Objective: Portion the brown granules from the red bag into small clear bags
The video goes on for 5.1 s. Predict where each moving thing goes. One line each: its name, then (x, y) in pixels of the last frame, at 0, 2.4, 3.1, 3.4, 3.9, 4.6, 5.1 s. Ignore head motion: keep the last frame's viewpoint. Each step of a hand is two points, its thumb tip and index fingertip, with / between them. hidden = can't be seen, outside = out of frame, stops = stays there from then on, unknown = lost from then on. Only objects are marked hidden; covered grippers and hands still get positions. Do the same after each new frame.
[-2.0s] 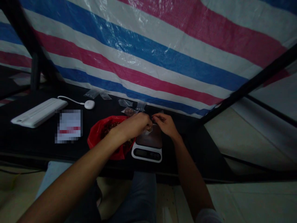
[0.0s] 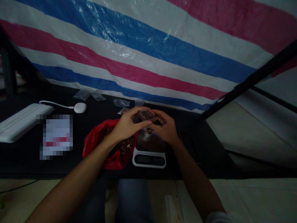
small clear measuring cup: (148, 133) (154, 136) hidden hidden hidden hidden (154, 135)
small clear zip bag: (145, 116) (135, 119) (141, 117) (145, 120) (144, 121) (143, 119) (153, 116)
left hand: (152, 122)/(149, 110) (133, 110)/(138, 101) (147, 121)/(143, 106) (145, 116)/(142, 115) (144, 114)/(143, 116) (142, 113)/(141, 113) (122, 121)/(125, 125)
right hand: (146, 123)/(147, 111) (160, 140)/(159, 136) (146, 118)/(146, 113) (153, 116)/(153, 118) (151, 119)/(150, 122) (149, 115)/(149, 118) (149, 118)/(149, 114)

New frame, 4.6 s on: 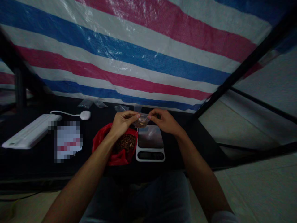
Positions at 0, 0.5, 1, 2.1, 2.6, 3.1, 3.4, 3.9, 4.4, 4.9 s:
red plastic bag of granules: (116, 144) (113, 144) (111, 138) (110, 146) (112, 141) (115, 139) stops
small clear zip bag: (142, 120) (151, 117) stops
left hand: (141, 115)/(140, 115) (125, 124)/(127, 127) (117, 121)/(115, 118) (106, 152)/(114, 141) (113, 144)/(116, 137) unknown
right hand: (147, 117)/(147, 119) (147, 119)/(147, 116) (123, 151)/(123, 151) (116, 144)/(112, 142) (118, 142)/(117, 140) (122, 136)/(120, 139) (126, 131)/(123, 132) (155, 130)/(152, 131) (153, 132)/(152, 130) (130, 134)/(127, 136)

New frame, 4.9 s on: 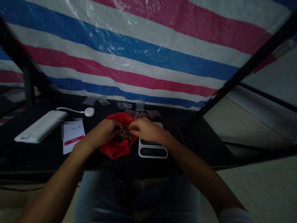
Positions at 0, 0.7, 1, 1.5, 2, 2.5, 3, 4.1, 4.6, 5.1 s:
left hand: (120, 130)/(124, 132) (118, 130)/(123, 131) (122, 130)/(126, 131) (149, 123)/(152, 123) (158, 126)/(160, 130) (160, 127)/(165, 124) (143, 120)/(147, 122) (122, 130)/(126, 132) (123, 129)/(127, 131) (134, 127)/(137, 128)
right hand: (132, 130)/(129, 132) (128, 128)/(127, 130) (152, 119)/(149, 120) (156, 127)/(154, 126) (163, 122)/(160, 119) (165, 122)/(162, 122) (157, 121)/(154, 120) (155, 120)/(150, 120) (159, 127)/(154, 128) (163, 119)/(159, 119)

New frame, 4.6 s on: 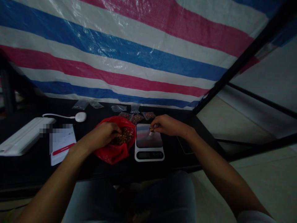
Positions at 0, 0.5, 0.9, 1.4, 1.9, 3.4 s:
left hand: (118, 134)/(122, 135) (130, 131)/(132, 132) (152, 124)/(155, 126) (154, 128)/(157, 131) (155, 125)/(160, 122) (148, 129)/(156, 122)
right hand: (155, 130)/(150, 131) (158, 122)/(155, 121) (163, 127)/(160, 127) (163, 126)/(160, 126) (158, 125)/(156, 124) (163, 131)/(160, 131)

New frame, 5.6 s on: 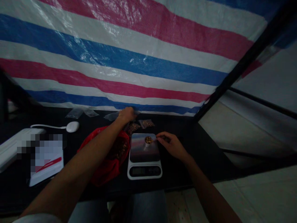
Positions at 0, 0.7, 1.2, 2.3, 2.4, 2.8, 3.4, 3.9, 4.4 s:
small clear measuring cup: (148, 142) (148, 142) (150, 141) (145, 125) (149, 127) (146, 143) (144, 147) (144, 147) hidden
small clear zip bag: hidden (131, 131) (136, 141) (133, 134) (133, 131) (131, 138) (132, 136) (160, 131) (159, 130)
right hand: (158, 138)/(156, 137) (154, 143)/(152, 136) (149, 146)/(149, 138) (147, 133)/(140, 122) (149, 134)/(141, 123) (144, 149)/(146, 142) (140, 134)/(140, 133) (163, 126)/(161, 127) (118, 154)/(115, 153)

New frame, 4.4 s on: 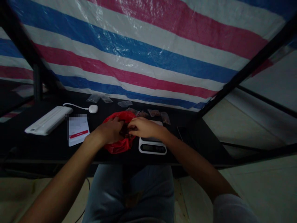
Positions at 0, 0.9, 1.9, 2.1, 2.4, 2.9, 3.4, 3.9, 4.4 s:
small clear measuring cup: hidden hidden (154, 127) (154, 127) (154, 127) (159, 127) (161, 127) (155, 128) (154, 128)
left hand: (125, 135)/(126, 130) (122, 128)/(126, 128) (120, 131)/(124, 131) (123, 129)/(128, 130) (136, 125)/(141, 126) (155, 124)/(157, 129) (154, 125)/(159, 128) (149, 118)/(156, 111) unknown
right hand: (132, 132)/(129, 131) (133, 124)/(131, 127) (156, 125)/(152, 126) (155, 125)/(152, 125) (153, 123)/(151, 124) (159, 137)/(158, 135) (162, 134)/(159, 135) (157, 124)/(154, 126) (159, 132)/(157, 132)

